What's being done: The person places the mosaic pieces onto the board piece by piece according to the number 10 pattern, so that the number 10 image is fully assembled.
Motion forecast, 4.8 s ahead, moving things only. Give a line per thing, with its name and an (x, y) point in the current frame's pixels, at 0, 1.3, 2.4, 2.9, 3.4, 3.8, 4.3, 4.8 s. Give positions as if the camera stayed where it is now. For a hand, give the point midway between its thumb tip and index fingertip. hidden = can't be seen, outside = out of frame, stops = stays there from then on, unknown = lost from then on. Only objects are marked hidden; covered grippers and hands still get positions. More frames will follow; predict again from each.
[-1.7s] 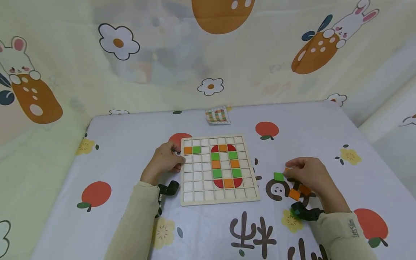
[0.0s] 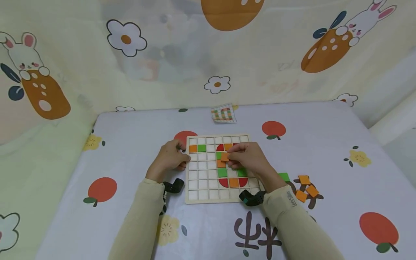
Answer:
orange square mosaic tile: (225, 157) (202, 155) stops
right hand: (233, 153) (210, 151) (226, 147) (279, 162) (287, 176) (286, 179) (285, 182) (284, 182)

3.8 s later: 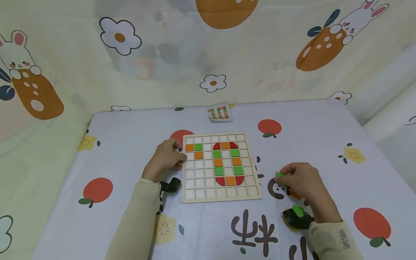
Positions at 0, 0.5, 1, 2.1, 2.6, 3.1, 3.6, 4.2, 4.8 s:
green square mosaic tile: (279, 175) (277, 177) (278, 179) (222, 165) (207, 162) (201, 162) stops
right hand: (282, 177) (281, 179) (280, 180) (231, 161) (216, 157) (210, 157) (207, 159) (208, 160) (228, 155)

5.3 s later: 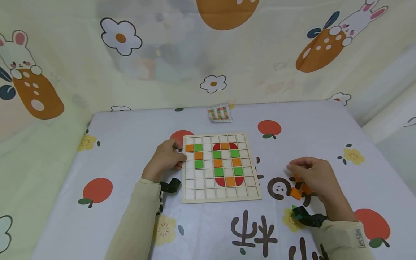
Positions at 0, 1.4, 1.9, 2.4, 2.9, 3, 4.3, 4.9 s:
orange square mosaic tile: (298, 178) (270, 173) (244, 171) (227, 170) (211, 171) (210, 171) (200, 173) (199, 173)
right hand: (290, 163) (275, 168) (251, 166) (234, 165) (220, 166) (219, 166) (209, 169) (215, 165)

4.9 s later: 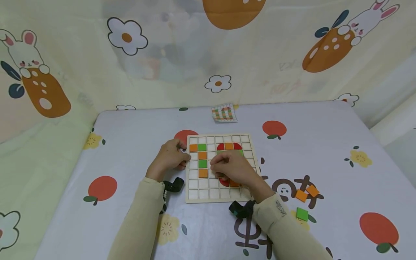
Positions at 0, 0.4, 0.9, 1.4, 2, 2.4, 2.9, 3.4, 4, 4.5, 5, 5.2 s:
green square mosaic tile: (302, 214) (302, 214) (302, 214) (302, 213) (300, 211) (275, 205) (241, 194) (215, 186) (205, 182) stops
right hand: (219, 165) (265, 168) (301, 193) (302, 210) (301, 207) (280, 200) (247, 188) (224, 182) (214, 178) stops

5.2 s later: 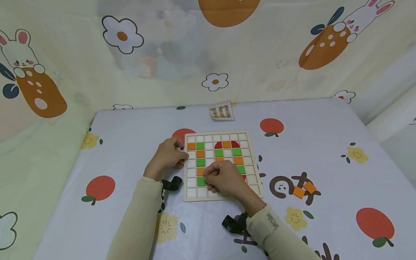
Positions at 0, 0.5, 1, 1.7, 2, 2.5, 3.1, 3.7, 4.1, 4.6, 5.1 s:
orange square mosaic tile: (310, 187) (310, 187) (310, 187) (308, 186) (296, 179) (253, 179) (218, 178) (196, 181) (192, 181) stops
right hand: (210, 177) (245, 170) (306, 175) (309, 182) (298, 174) (261, 173) (227, 174) (205, 176) stops

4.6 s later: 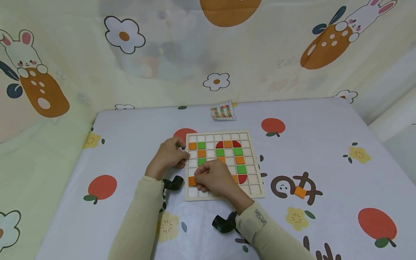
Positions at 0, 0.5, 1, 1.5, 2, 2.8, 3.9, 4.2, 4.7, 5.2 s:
orange square mosaic tile: (300, 192) (300, 192) (300, 192) (299, 190) (299, 191) (249, 181) (213, 180) stops
right hand: (202, 177) (204, 176) (261, 176) (302, 188) (303, 190) (256, 175) (221, 175) stops

